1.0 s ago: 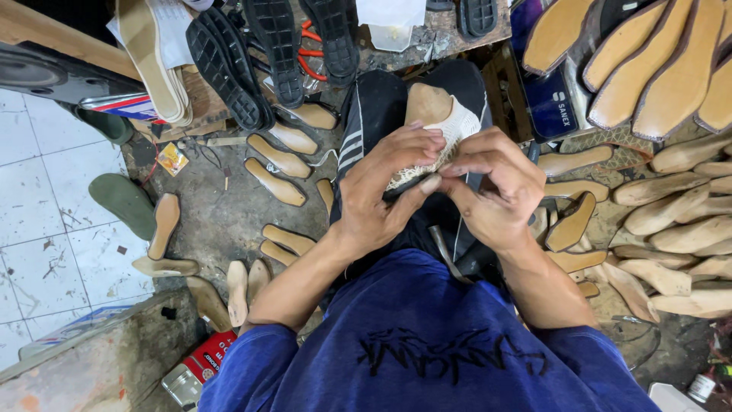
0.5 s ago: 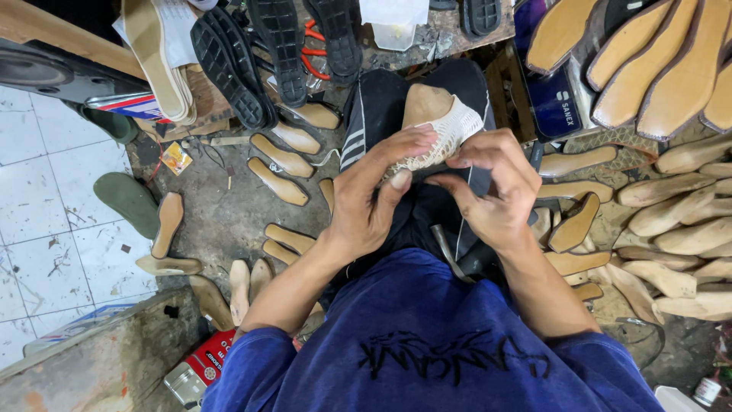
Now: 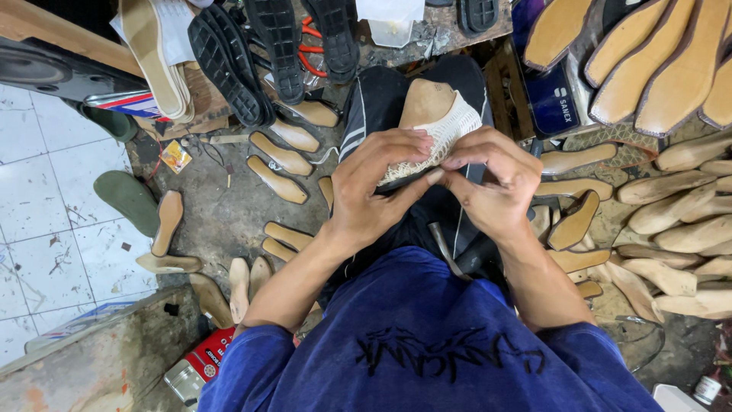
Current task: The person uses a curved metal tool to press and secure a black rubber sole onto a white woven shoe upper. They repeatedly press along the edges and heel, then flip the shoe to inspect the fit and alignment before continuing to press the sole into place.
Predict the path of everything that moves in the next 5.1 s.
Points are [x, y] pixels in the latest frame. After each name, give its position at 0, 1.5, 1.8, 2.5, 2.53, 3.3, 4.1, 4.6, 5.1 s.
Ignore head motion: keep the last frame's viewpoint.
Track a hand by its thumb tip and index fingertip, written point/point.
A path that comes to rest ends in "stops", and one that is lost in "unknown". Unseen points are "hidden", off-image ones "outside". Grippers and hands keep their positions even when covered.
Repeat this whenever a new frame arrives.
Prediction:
white woven shoe with black sole on wooden last: [435, 129] [396, 133] [399, 129] [400, 125] [400, 125] [400, 126] [399, 128] [402, 130] [397, 133]
left hand: [436, 175]/[423, 151] [380, 164]/[371, 137] [401, 168]/[404, 148] [414, 155]/[406, 141] [415, 156]/[406, 141] [423, 150]/[405, 140] [445, 148]/[422, 132] [448, 159]/[430, 138] [448, 151]/[434, 131]
right hand: [434, 169]/[453, 158] [399, 173]/[412, 123] [452, 154]/[456, 119] [450, 151]/[457, 130] [449, 153]/[455, 129] [452, 148]/[460, 117] [468, 137]/[477, 128] [463, 150]/[473, 131] [465, 145]/[472, 121]

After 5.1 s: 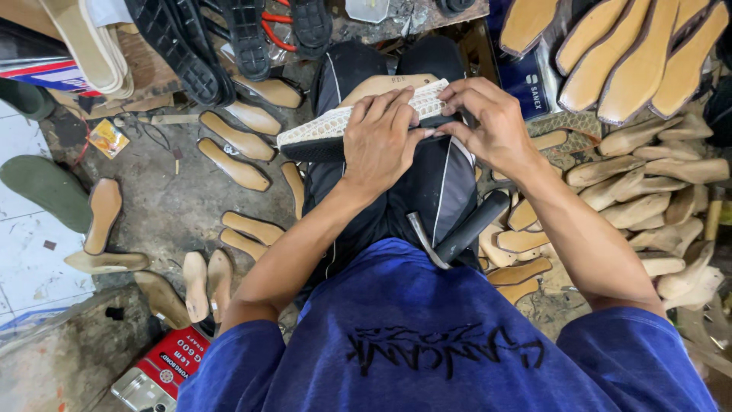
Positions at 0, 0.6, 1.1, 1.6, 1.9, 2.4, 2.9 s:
left hand: [425, 136]/[412, 116] [377, 146]/[370, 122] [377, 137]/[366, 134] [361, 145]/[352, 128] [358, 140]/[343, 103] [357, 140]/[346, 105] [335, 137]/[327, 107]
right hand: [442, 131]/[451, 105] [421, 137]/[412, 85] [400, 127]/[403, 89] [387, 139]/[382, 91] [373, 137]/[370, 90] stops

